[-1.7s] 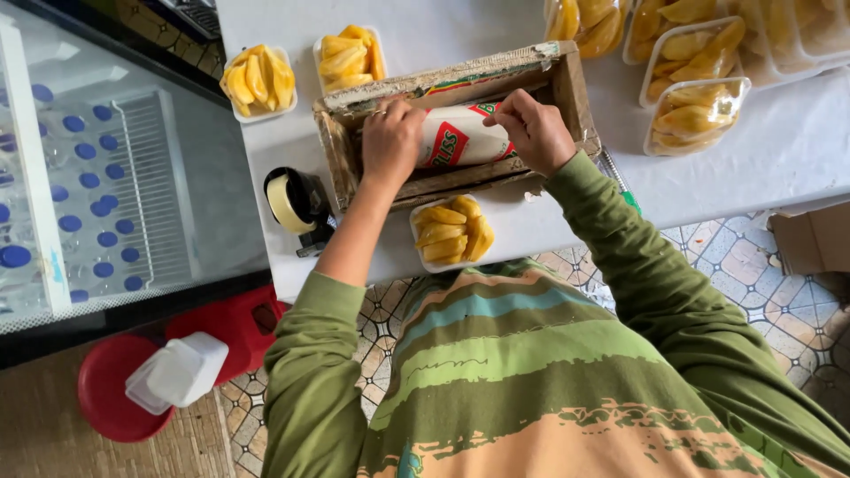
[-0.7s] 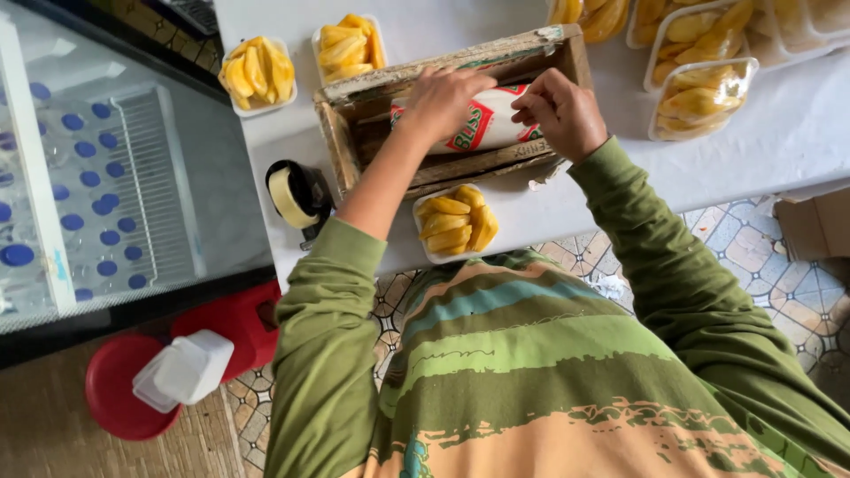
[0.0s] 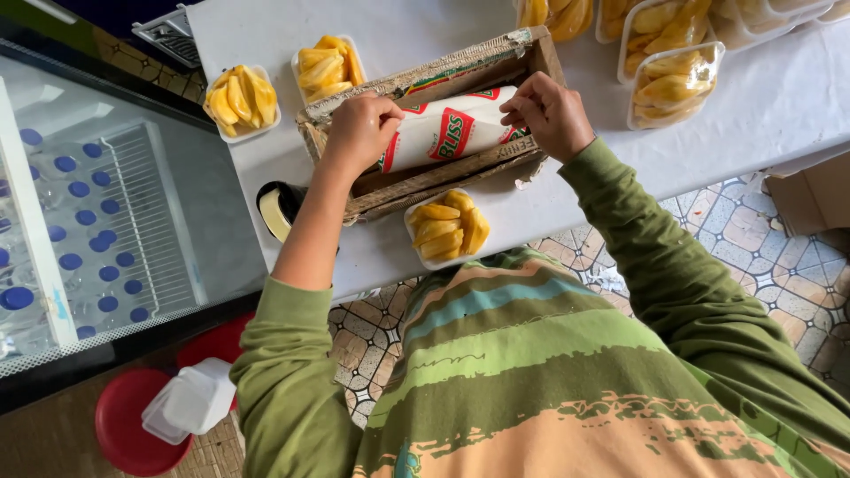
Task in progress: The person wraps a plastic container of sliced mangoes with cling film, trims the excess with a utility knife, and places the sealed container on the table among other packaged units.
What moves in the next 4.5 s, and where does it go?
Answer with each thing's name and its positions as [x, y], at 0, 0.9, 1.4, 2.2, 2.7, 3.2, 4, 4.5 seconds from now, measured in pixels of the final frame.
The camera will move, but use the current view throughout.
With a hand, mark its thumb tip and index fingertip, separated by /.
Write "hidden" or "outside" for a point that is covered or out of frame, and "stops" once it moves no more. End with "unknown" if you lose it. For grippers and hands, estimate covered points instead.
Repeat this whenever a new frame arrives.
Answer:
cling film roll with red and green logos: [446, 130] [451, 133] [448, 134] [435, 133] [446, 141] [446, 144] [432, 144] [427, 144]
left hand: [394, 117]/[401, 119] [362, 89]/[369, 87] [375, 117]/[377, 107] [350, 95]/[353, 95] [451, 131]/[445, 94] [457, 119]/[458, 106] [451, 96]/[459, 91] [447, 106]/[458, 105]
right hand: [518, 97]/[519, 108] [535, 74]/[533, 83] [521, 69]/[521, 80] [521, 46]/[524, 58] [479, 87]/[475, 86] [456, 100]/[454, 99] [510, 223]/[509, 230] [483, 243]/[489, 241]

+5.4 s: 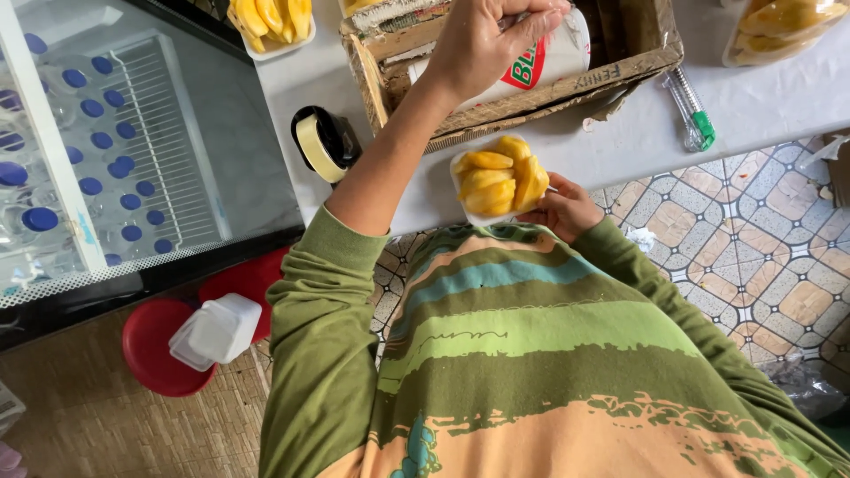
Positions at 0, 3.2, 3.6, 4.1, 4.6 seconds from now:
cling film roll with red and green logos: [521, 62] [416, 76] [490, 44] stops
plastic tray of sliced mangoes: [498, 179] [520, 119] [508, 90] stops
left hand: [559, 14]/[570, 12] outside/[590, 7] [605, 226]/[601, 223] [531, 145]/[531, 146] [525, 146]/[527, 146]
right hand: [535, 199]/[526, 177] [556, 125]/[538, 105] [552, 111]/[544, 88] [561, 118]/[546, 99] [560, 120]/[541, 95]

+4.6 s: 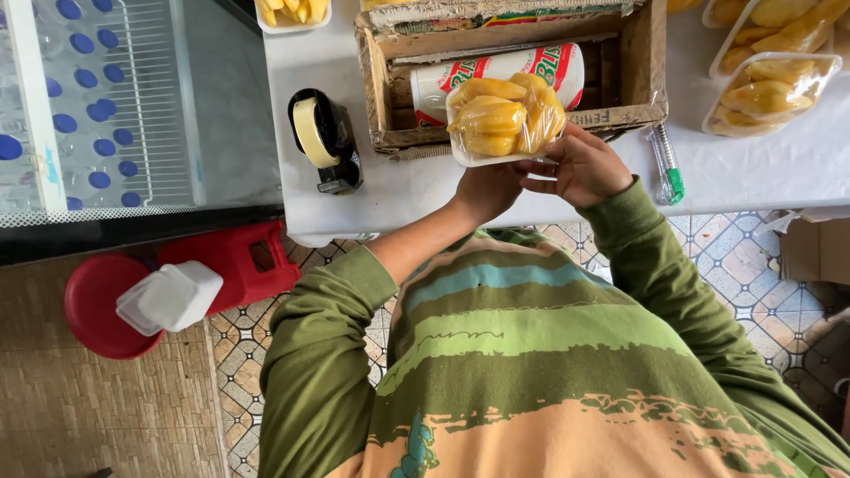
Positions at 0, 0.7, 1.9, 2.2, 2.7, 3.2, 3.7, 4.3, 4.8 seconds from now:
plastic tray of sliced mangoes: [505, 118] [504, 118] [509, 154] [512, 171] [515, 184] [513, 185] [510, 190] [504, 188] [503, 213]
green and clear utility knife: [665, 166] [665, 166] [665, 166] [665, 166] [665, 166] [669, 177] [593, 145] [537, 109] [706, 139]
left hand: [513, 169]/[514, 170] [428, 228]/[452, 209] [466, 120]/[485, 135] [498, 159]/[492, 141] [499, 182]/[500, 159] [492, 186]/[502, 164] [487, 191]/[492, 167] [482, 190]/[490, 168] [481, 214]/[493, 192]
right hand: [549, 151]/[535, 125] [544, 147]/[535, 120] [542, 199]/[546, 163] [544, 211]/[545, 180] [577, 212]/[572, 175] [658, 202]/[667, 191] [612, 166]/[623, 164] [552, 120]/[556, 110] [734, 151]/[764, 144]

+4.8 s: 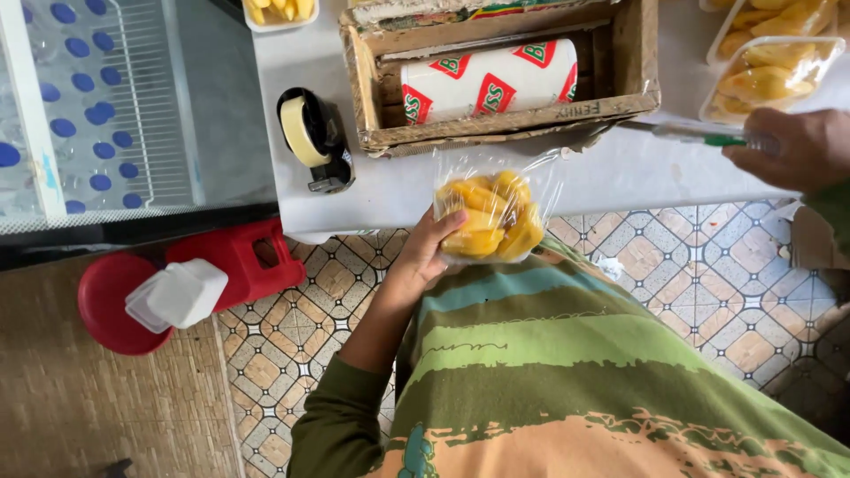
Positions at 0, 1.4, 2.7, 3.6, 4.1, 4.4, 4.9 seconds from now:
plastic tray of sliced mangoes: [487, 216] [546, 239] [536, 246] stops
green and clear utility knife: [697, 134] [664, 157] stops
left hand: [464, 219]/[478, 194] [542, 243]/[541, 206] [464, 152]/[476, 169] [489, 183]/[491, 198] [489, 218]/[484, 228] [489, 245]/[493, 243] [462, 240]/[466, 231]
right hand: [725, 146]/[756, 139] [594, 170]/[546, 177] [588, 169]/[541, 199] [583, 170]/[589, 211] [561, 184]/[540, 210] [569, 190]/[545, 215] [567, 191]/[549, 216]

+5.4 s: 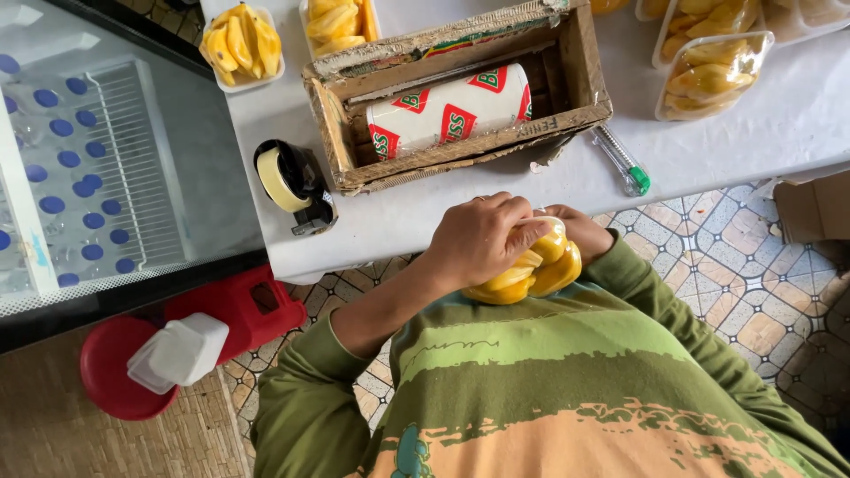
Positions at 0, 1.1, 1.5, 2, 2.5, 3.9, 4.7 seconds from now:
plastic tray of sliced mangoes: [523, 260] [514, 260] [493, 221] [496, 163] [526, 189] [503, 243] [506, 239]
left hand: [546, 229]/[524, 229] [549, 271]/[517, 230] [513, 194]/[480, 194] [453, 144]/[469, 145] [511, 210]/[498, 176] [468, 234]/[466, 226] [463, 215]/[459, 219]
right hand: [532, 213]/[532, 240] [512, 218]/[508, 219] [534, 178]/[530, 179] [581, 128]/[559, 119] [597, 167]/[533, 163] [553, 196]/[496, 217] [553, 189]/[490, 219]

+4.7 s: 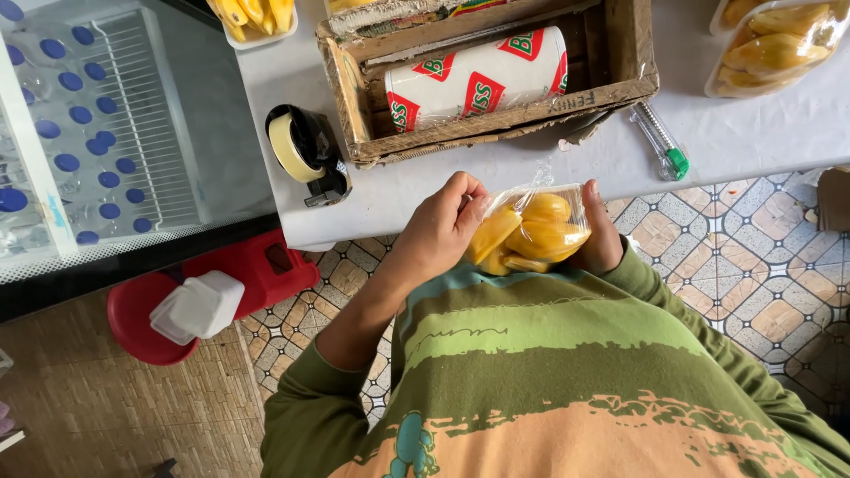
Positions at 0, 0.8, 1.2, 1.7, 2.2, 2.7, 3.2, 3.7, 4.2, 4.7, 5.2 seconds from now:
left hand: [484, 200]/[478, 203] [469, 224]/[459, 229] [468, 210]/[459, 218] [479, 208]/[474, 217] [460, 194]/[461, 207] [488, 211]/[474, 211] [488, 191]/[488, 196] [461, 170]/[464, 184] [487, 203]/[468, 222] [477, 205]/[464, 233] [474, 194]/[470, 212]
right hand: [586, 180]/[512, 206] [594, 171]/[528, 185] [588, 167]/[528, 187] [586, 169]/[524, 185] [590, 175]/[514, 199] [590, 176]/[522, 200] [590, 175]/[525, 194] [591, 184]/[520, 198] [595, 192]/[529, 200] [585, 187]/[519, 195] [589, 185]/[520, 203]

